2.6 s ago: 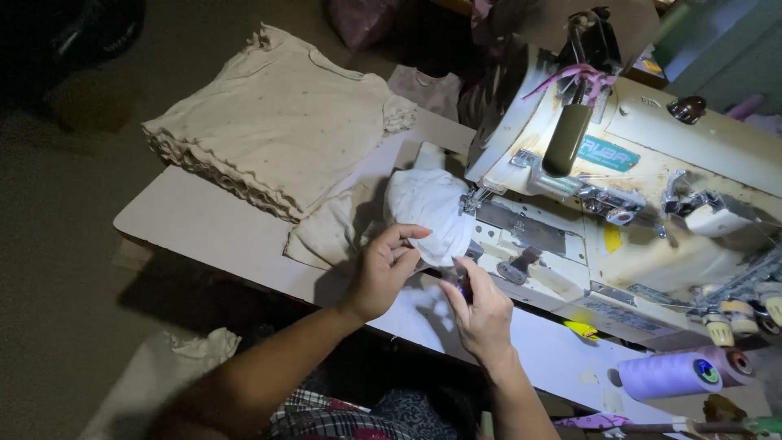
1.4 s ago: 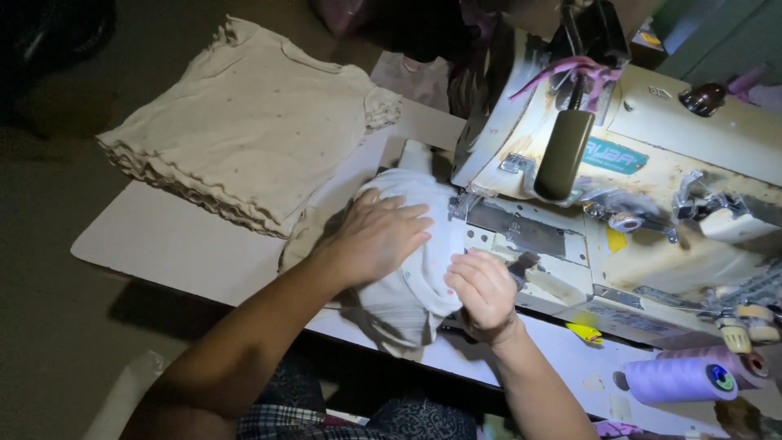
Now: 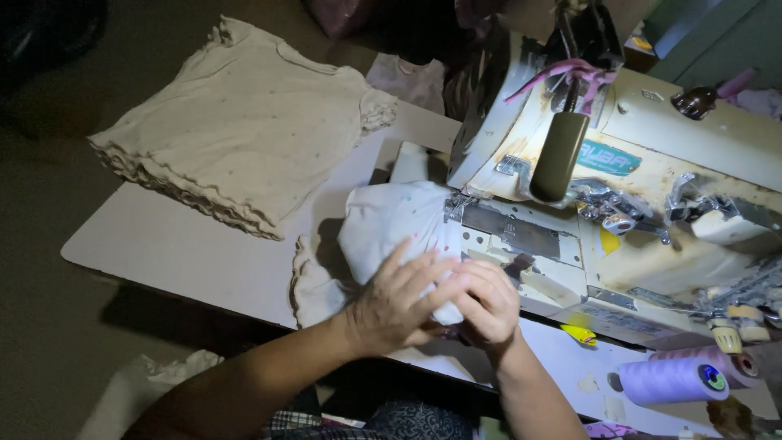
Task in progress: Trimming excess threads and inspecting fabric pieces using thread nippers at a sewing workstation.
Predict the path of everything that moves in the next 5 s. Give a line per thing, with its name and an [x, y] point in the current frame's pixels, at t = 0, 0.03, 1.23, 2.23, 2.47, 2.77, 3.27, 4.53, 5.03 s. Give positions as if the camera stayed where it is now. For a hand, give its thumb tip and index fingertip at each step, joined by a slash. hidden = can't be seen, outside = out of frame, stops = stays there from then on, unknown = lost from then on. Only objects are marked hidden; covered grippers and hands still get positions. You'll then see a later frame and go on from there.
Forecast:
cream dotted baby shirt: [381, 244] [382, 245] [375, 218] [375, 231] [374, 229] [376, 216] [374, 215] [363, 222] [363, 222]
left hand: [435, 302]/[464, 283] [425, 286]/[466, 269] [409, 216]/[407, 237] [420, 211]/[419, 218] [417, 219]/[422, 219] [428, 270]/[443, 237] [424, 274]/[447, 241] [466, 195]/[485, 166] [483, 223]/[503, 232]
right hand: [453, 292]/[448, 287] [453, 290]/[445, 289] [444, 254]/[441, 244] [433, 259]/[439, 249] [433, 260]/[439, 248] [433, 261]/[438, 250] [461, 275]/[463, 264] outside/[708, 416] unknown

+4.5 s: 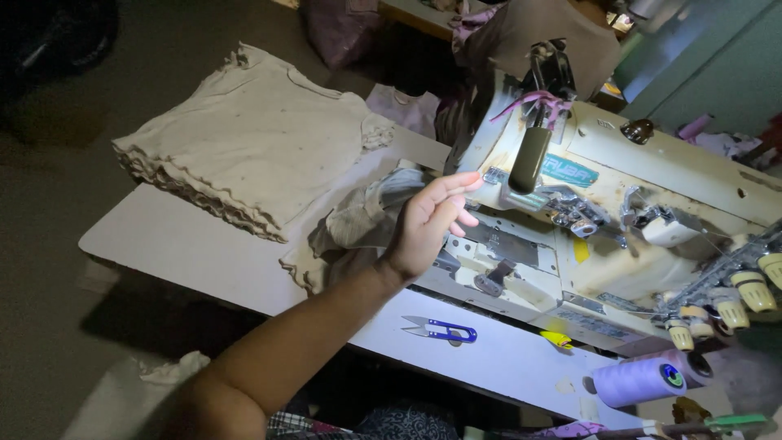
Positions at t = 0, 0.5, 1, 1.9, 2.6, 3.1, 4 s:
blue thread nippers: [441, 329] [441, 329] [441, 329] [467, 289] [431, 246] [460, 295] [501, 355]
cream dotted baby shirt: [367, 220] [367, 220] [362, 231] [343, 238] [336, 234] [328, 241] outside
left hand: [459, 199]/[475, 175] [473, 225]/[490, 234] [420, 212]/[425, 204] [412, 222]/[407, 221] [413, 223]/[407, 220] [412, 225]/[397, 229] [246, 347]/[260, 341]

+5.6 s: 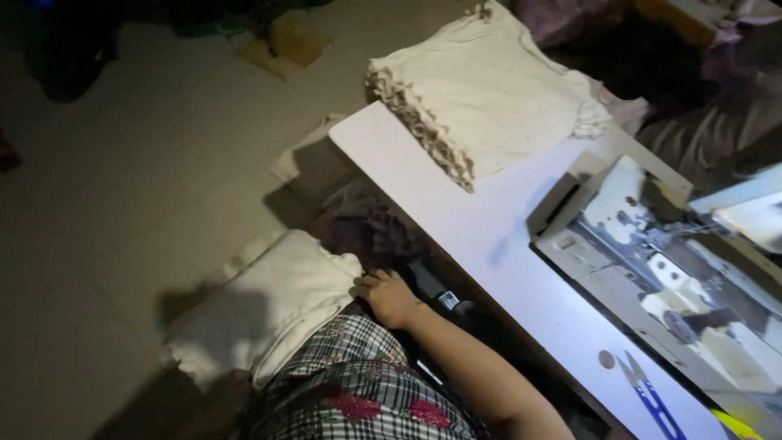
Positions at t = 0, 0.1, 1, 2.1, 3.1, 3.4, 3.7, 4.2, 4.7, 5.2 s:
blue thread nippers: [649, 398] [649, 398] [649, 398] [649, 398] [650, 392] [650, 390] [605, 350] [576, 331] [671, 408] [690, 424]
cream dotted baby shirt: [266, 308] [393, 263] stops
cream dotted baby shirt: [483, 95] [483, 95] [483, 95] [434, 106] [457, 182] [461, 193] [461, 195] [463, 194] [451, 191] [458, 200]
right hand: [369, 300]/[358, 296] [384, 296]/[377, 294] [545, 287]/[539, 288] [546, 282]/[540, 284] [626, 359]/[633, 344] [654, 401]/[657, 388] [609, 351]/[600, 346] [578, 329]/[575, 337] [662, 402]/[679, 397] [540, 275]/[556, 276]

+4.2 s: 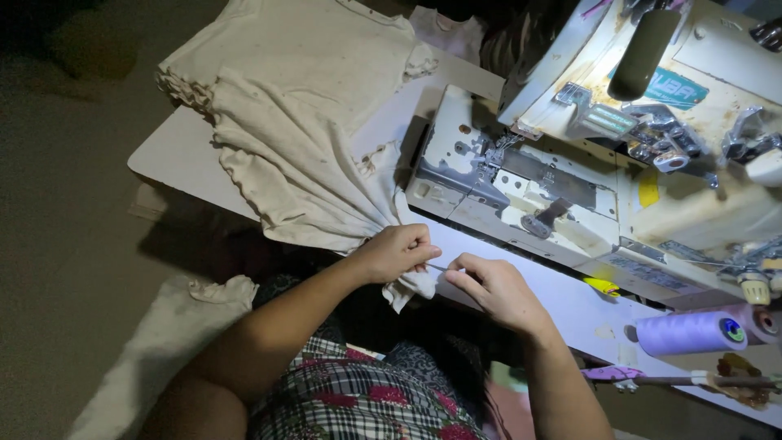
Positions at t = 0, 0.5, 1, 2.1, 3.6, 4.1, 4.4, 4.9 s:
blue thread nippers: [452, 270] [552, 296] [569, 303] stops
cream dotted baby shirt: [312, 177] [300, 178] [310, 186] [349, 207] [364, 199] [379, 199] [400, 203] [416, 178]
left hand: [437, 255]/[422, 262] [398, 237]/[388, 227] [388, 207]/[389, 208] [396, 154]/[407, 154] [468, 122]/[467, 124] [480, 141]/[486, 140] [480, 143]/[478, 148] [499, 120]/[495, 124]
right hand: [449, 271]/[451, 277] [542, 296]/[554, 285] [400, 234]/[415, 229] [453, 205]/[452, 193] [462, 215]/[469, 193] [470, 206]/[472, 201] [499, 226]/[494, 207] [496, 198]/[493, 188]

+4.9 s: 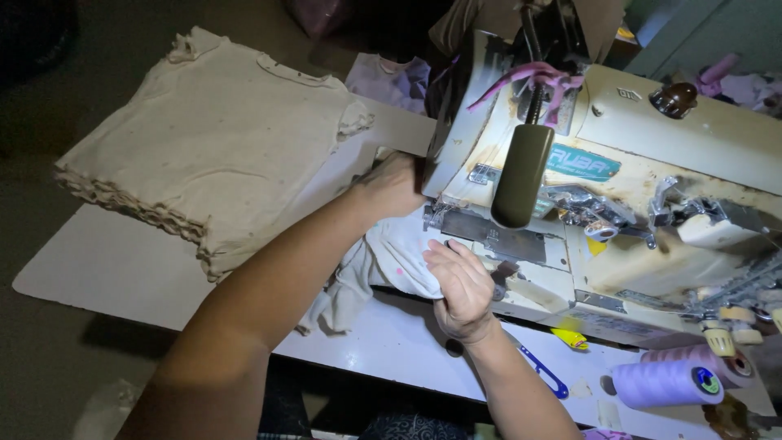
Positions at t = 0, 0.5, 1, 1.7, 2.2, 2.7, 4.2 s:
cream dotted baby shirt: [348, 257] [351, 255] [343, 259] [337, 268] [342, 275] [338, 263] [328, 259]
left hand: [431, 182]/[429, 184] [428, 179]/[422, 186] [411, 196]/[413, 187] [401, 351]/[418, 282] [411, 282]/[422, 257] [393, 252]/[383, 238] [412, 318]/[407, 318]
right hand: [427, 283]/[426, 268] [419, 285]/[421, 267] [413, 279]/[414, 259] [415, 312]/[406, 304] [416, 291]/[420, 274] [422, 266]/[420, 255] [423, 281]/[416, 264]

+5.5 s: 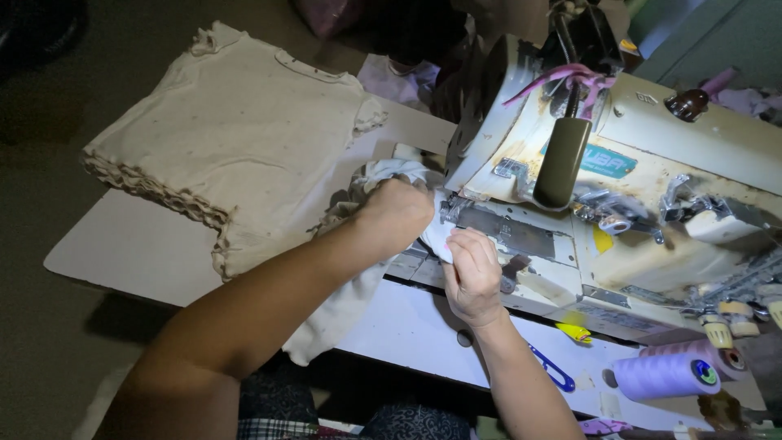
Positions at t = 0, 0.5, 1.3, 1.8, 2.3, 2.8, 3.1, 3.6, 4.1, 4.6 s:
blue thread nippers: [545, 362] [545, 362] [545, 362] [545, 362] [545, 362] [545, 362] [545, 362] [545, 362] [521, 345] [511, 340]
cream dotted baby shirt: [354, 257] [355, 259] [358, 267] [354, 262] [361, 256] [375, 271] [373, 254] [366, 239] [354, 226] [352, 235]
left hand: [417, 202]/[414, 211] [395, 225]/[404, 219] [424, 237]/[423, 230] [426, 206]/[415, 203] [445, 349]/[419, 331] [419, 243]/[421, 231] [420, 200]/[424, 189] [410, 220]/[413, 217] [424, 272]/[397, 243] [384, 271]/[381, 281]
right hand: [442, 249]/[444, 245] [441, 258]/[443, 252] [440, 284]/[442, 267] [440, 252]/[441, 242] [444, 264]/[440, 250] [444, 300]/[443, 281] [436, 282]/[437, 259] [437, 264]/[435, 252] [510, 341]/[511, 324] [522, 337]/[513, 332]

